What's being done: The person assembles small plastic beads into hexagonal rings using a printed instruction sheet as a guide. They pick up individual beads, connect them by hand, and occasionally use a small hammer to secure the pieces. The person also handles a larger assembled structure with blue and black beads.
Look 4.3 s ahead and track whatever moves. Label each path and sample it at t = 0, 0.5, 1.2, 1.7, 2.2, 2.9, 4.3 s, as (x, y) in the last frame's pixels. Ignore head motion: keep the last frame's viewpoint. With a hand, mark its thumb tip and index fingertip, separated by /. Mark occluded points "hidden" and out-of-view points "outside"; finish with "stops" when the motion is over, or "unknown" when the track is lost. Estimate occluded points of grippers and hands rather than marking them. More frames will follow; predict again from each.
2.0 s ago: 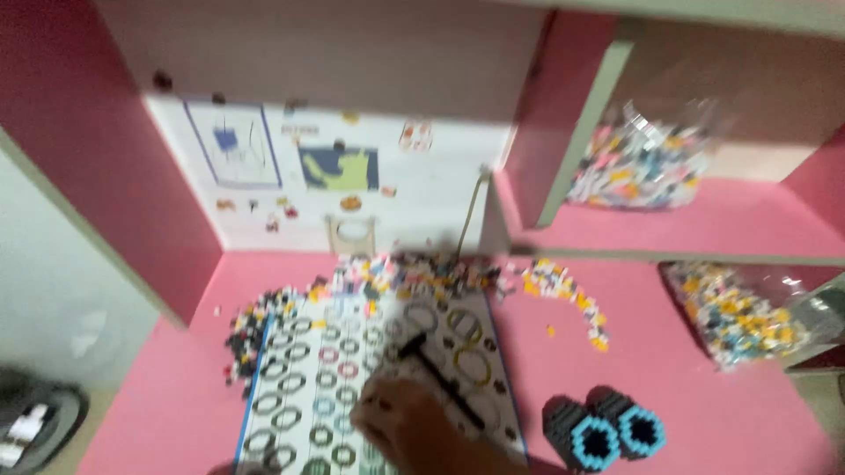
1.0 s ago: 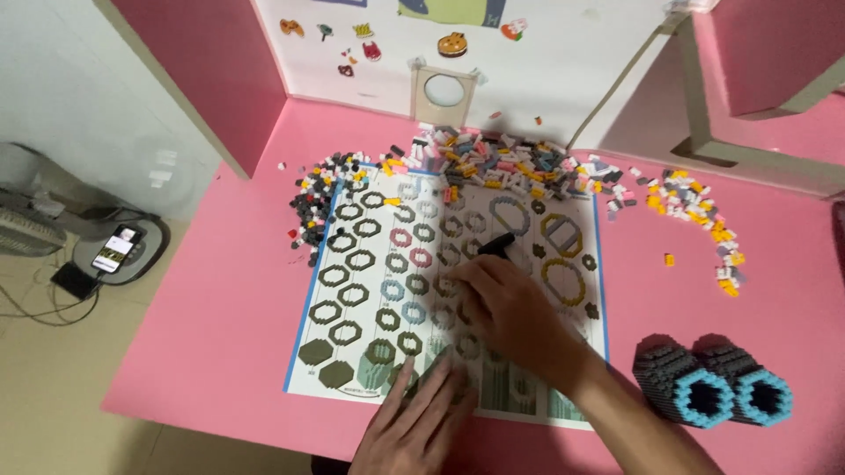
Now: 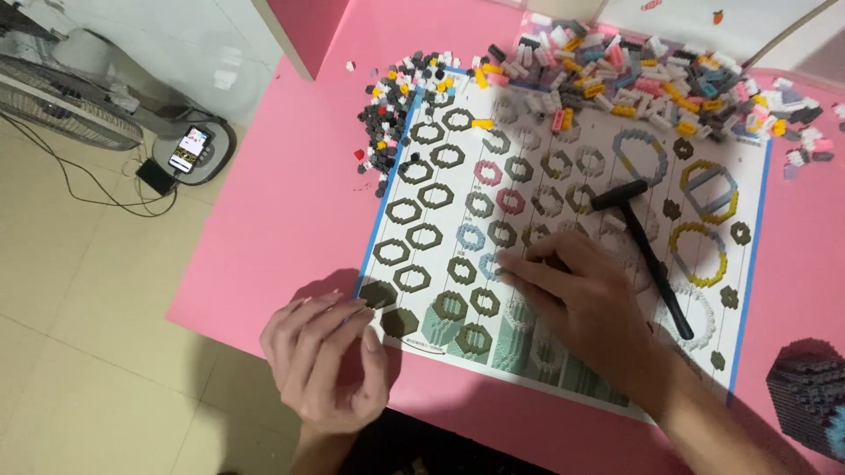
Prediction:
black and blue bead structure: (811, 396) (811, 396) (811, 396) (811, 396) (834, 400) (575, 340) (571, 339)
left hand: (368, 329)/(371, 319) (371, 338)/(376, 337) (532, 391)/(531, 366) (539, 398)/(536, 379) (470, 398)/(477, 392) (464, 355)/(464, 366) (461, 381)/(455, 397)
right hand: (505, 277)/(501, 255) (521, 285)/(530, 254) (503, 286)/(535, 249) (802, 420)/(843, 406) outside/(841, 348) (549, 377)/(570, 351) (536, 359)/(618, 309)

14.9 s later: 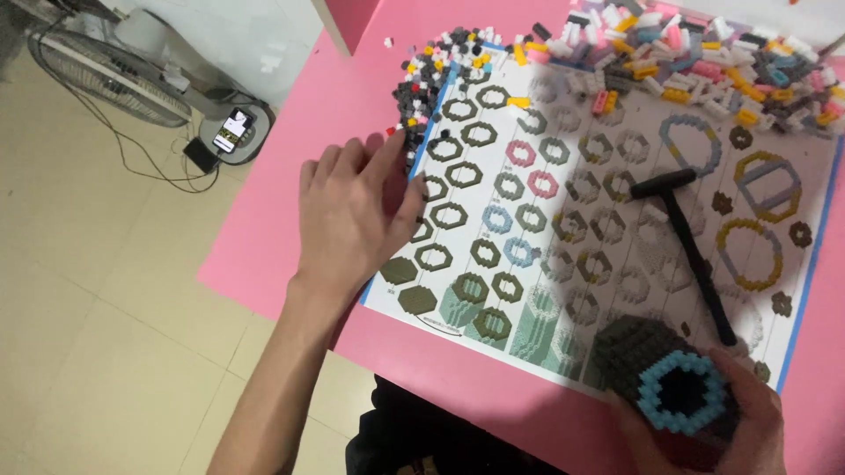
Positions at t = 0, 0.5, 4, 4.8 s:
black and blue bead structure: (664, 377) (666, 378) outside outside
left hand: (418, 179)/(397, 137) (411, 176)/(393, 135) (427, 250)/(400, 276) (526, 53)/(576, 40)
right hand: (615, 399)/(726, 355) (614, 397)/(722, 354) (723, 358)/(745, 372) (795, 125)/(800, 109)

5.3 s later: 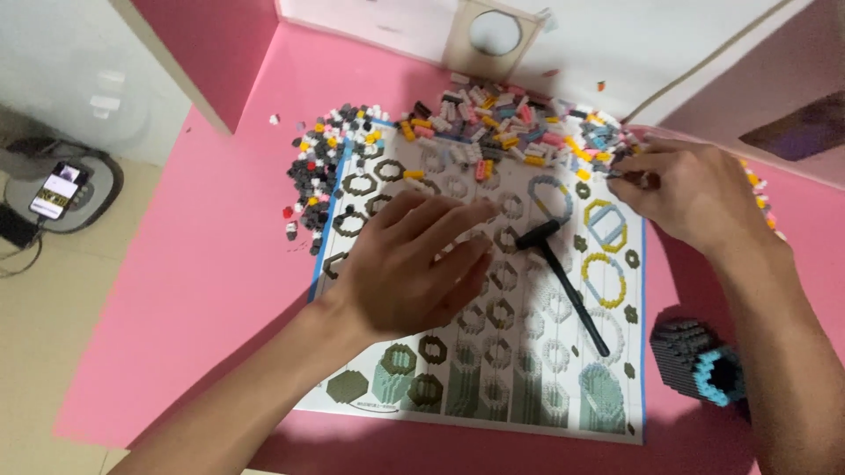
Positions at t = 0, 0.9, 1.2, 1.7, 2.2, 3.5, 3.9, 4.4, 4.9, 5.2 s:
small gray bead: (615, 174) (589, 296) (542, 261) (480, 215) (472, 210) hidden hidden hidden hidden hidden
small gray bead: hidden hidden hidden hidden hidden hidden (614, 160) (569, 270) (523, 253) (513, 239)
left hand: (494, 252)/(484, 248) (524, 300)/(558, 290) (517, 290)/(534, 271) (470, 225)/(479, 213) (467, 206)/(475, 202) (459, 199)/(427, 233) (455, 199)/(425, 243) (517, 255)/(525, 289) (513, 260)/(519, 259) (499, 241)/(501, 240)
right hand: (619, 186)/(614, 173) (592, 312)/(604, 293) (525, 297)/(527, 281) (625, 185)/(620, 174) (604, 166)/(607, 155) (649, 154)/(646, 144) (613, 143)/(623, 136) (588, 257)/(582, 248) (580, 217)/(569, 211) (619, 149)/(629, 140)

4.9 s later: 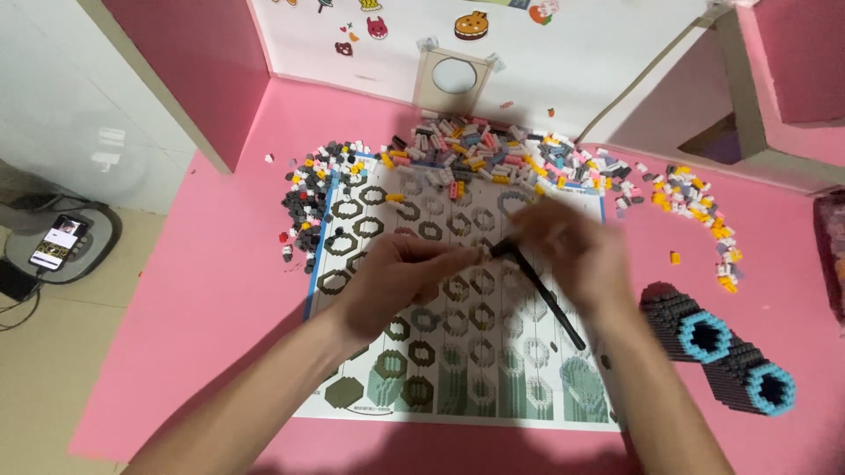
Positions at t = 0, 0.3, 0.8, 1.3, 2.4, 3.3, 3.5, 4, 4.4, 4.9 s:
small gray bead: (483, 251) (475, 241) (476, 243) (473, 245) hidden (456, 289) stops
small gray bead: hidden hidden hidden hidden (472, 311) (472, 323) (464, 327) (458, 328) (434, 354) (430, 348)
left hand: (475, 257)/(483, 257) (464, 243)/(468, 244) (464, 245)/(467, 246) (466, 248)/(467, 247) (461, 287)/(447, 276) (423, 343)/(443, 283) (422, 326)/(424, 297) (423, 320)/(425, 324) (425, 359)/(431, 347) (415, 350)/(426, 341)
right hand: (534, 219)/(525, 215) (570, 162)/(577, 153) (566, 160)/(572, 153) (548, 162)/(556, 164) (477, 320)/(476, 304) (474, 336)/(481, 325) (470, 337)/(474, 326) (473, 337)/(469, 326) (443, 364)/(446, 358) (444, 360)/(442, 352)

